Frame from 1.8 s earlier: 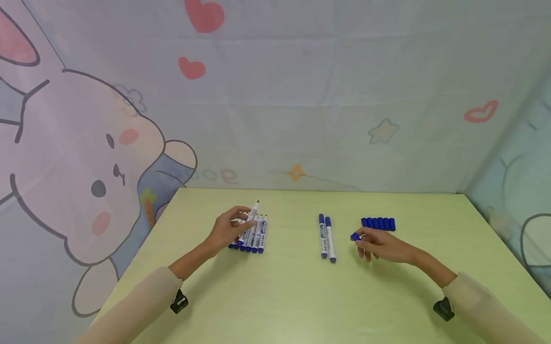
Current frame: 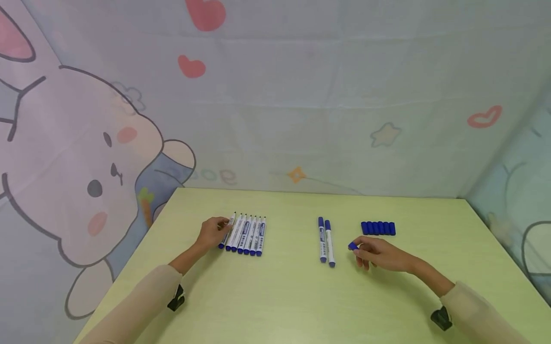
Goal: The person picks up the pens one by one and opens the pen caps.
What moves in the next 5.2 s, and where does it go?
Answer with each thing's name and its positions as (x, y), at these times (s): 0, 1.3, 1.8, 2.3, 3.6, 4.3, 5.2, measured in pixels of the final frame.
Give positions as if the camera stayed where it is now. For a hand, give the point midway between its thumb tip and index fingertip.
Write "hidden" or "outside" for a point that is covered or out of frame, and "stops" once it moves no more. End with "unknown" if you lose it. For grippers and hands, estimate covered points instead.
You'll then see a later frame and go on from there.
blue marker cap: (353, 246) (355, 244) (360, 238) (367, 233) (401, 221) (398, 227) (399, 228)
left hand: (232, 221) (243, 212) (278, 228) (288, 234) (289, 238) (292, 240) unknown
right hand: (347, 247) (347, 243) (352, 238) (359, 233) (391, 217) stops

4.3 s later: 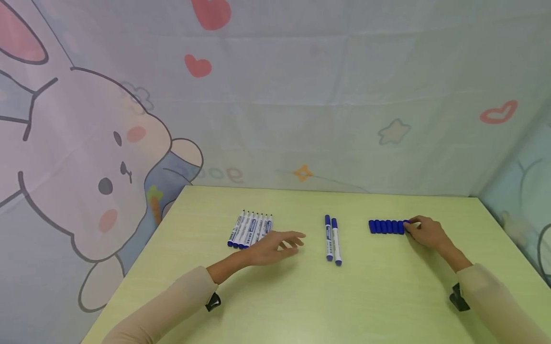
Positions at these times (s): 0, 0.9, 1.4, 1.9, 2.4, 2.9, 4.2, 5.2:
white marker with blue end: (329, 239) (329, 239) (329, 239) (329, 239) (329, 239) (329, 239) (310, 235) (309, 240)
blue marker cap: (327, 220) (327, 220) (327, 220) (327, 220) (327, 220) (328, 220) (318, 220) (328, 241)
right hand: (398, 220) (397, 218) (371, 221) (356, 235) (359, 237) (362, 239) (365, 242) (343, 235)

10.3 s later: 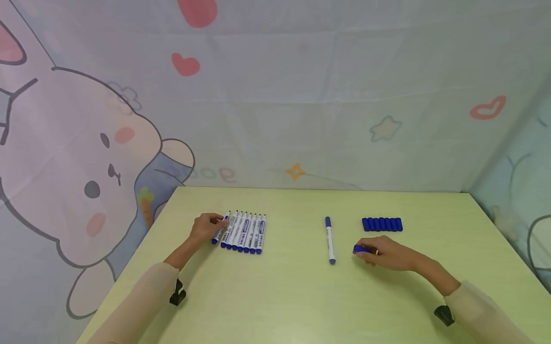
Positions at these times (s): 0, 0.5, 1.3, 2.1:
left hand: (226, 218) (227, 218) (227, 217) (258, 216)

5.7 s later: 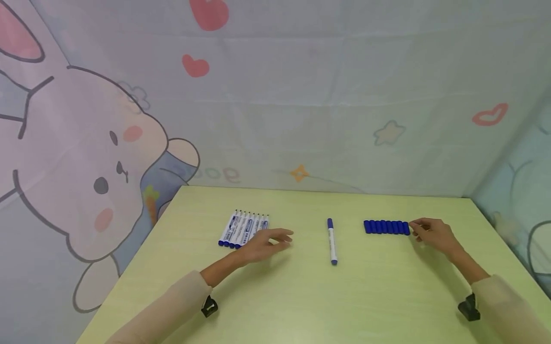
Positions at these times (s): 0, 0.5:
right hand: (400, 222) (370, 218)

